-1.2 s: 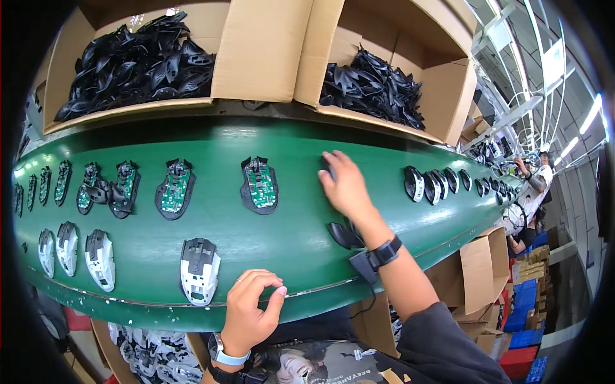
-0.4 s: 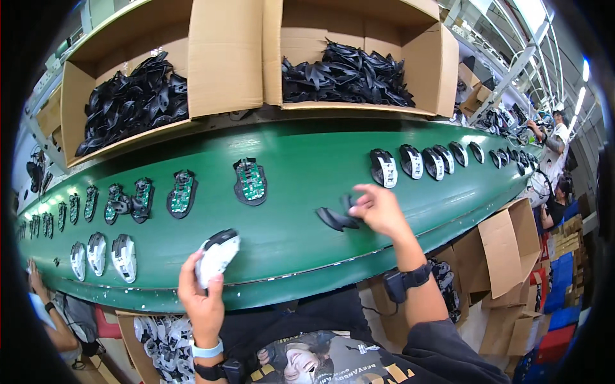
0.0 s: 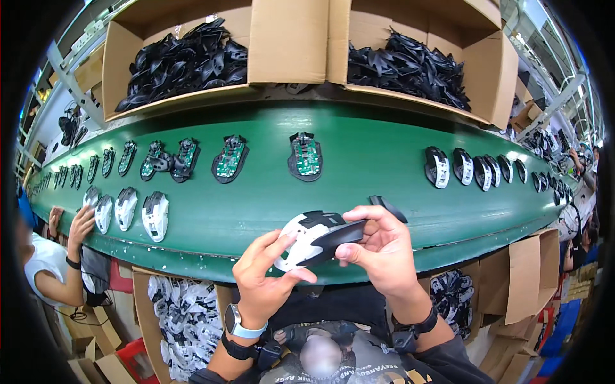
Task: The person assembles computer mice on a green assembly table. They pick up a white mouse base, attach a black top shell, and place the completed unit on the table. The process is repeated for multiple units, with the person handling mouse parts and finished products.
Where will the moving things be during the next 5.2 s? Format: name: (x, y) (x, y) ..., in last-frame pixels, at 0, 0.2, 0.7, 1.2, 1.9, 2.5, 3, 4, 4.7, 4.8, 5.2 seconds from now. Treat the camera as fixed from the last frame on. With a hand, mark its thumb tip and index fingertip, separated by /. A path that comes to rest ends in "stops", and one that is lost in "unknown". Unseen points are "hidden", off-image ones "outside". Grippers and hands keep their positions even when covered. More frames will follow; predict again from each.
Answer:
white and black mouse shell: (307, 239) (299, 240) (289, 237) (278, 239) (270, 235) (285, 265) (268, 266) (253, 271) (279, 215) (302, 163) (295, 149)
curved black side panel: (338, 238) (324, 241) (302, 248) hidden hidden (285, 291) (268, 284) (258, 302) hidden hidden hidden
left hand: (318, 278)/(289, 234) (312, 280)/(282, 235) (305, 276)/(279, 238) (263, 252)/(257, 231) (257, 247)/(250, 224) (276, 287)/(272, 256) (269, 288)/(263, 260) (202, 283)/(227, 252) (270, 266)/(271, 262) (248, 256)/(246, 253) (238, 257)/(233, 253)
right hand: (337, 253)/(343, 216) (329, 259)/(330, 227) (313, 263)/(329, 214) (334, 264)/(335, 249) (299, 281)/(291, 265) (314, 294)/(303, 281) (305, 284)/(292, 270) (253, 311)/(267, 235) (282, 215)/(288, 186) (303, 172)/(311, 149) (307, 154)/(312, 138)

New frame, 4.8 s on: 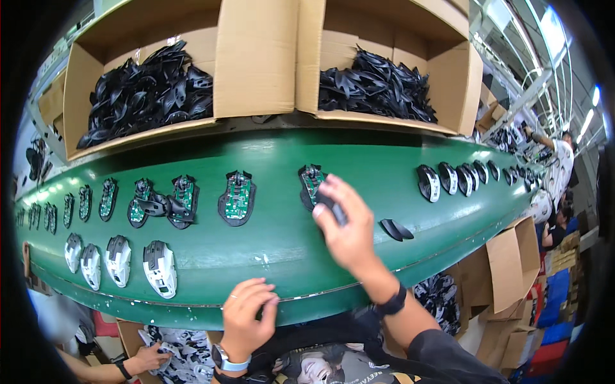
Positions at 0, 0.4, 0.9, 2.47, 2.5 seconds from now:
white and black mouse shell: (332, 206) (303, 185) (310, 195) stops
white and black mouse shell: (160, 269) (160, 269) (160, 269) (263, 289) (264, 288)
curved black side panel: (396, 229) (396, 229) hidden (277, 289) (277, 289)
left hand: (273, 299)/(272, 296) (263, 301)/(258, 299) (165, 295)/(143, 287) (265, 317)/(239, 288) (264, 316)/(239, 288)
right hand: (319, 209)/(324, 186) (308, 186)/(310, 169) (371, 208)/(377, 188) (271, 300)/(275, 270) (272, 302)/(275, 271)

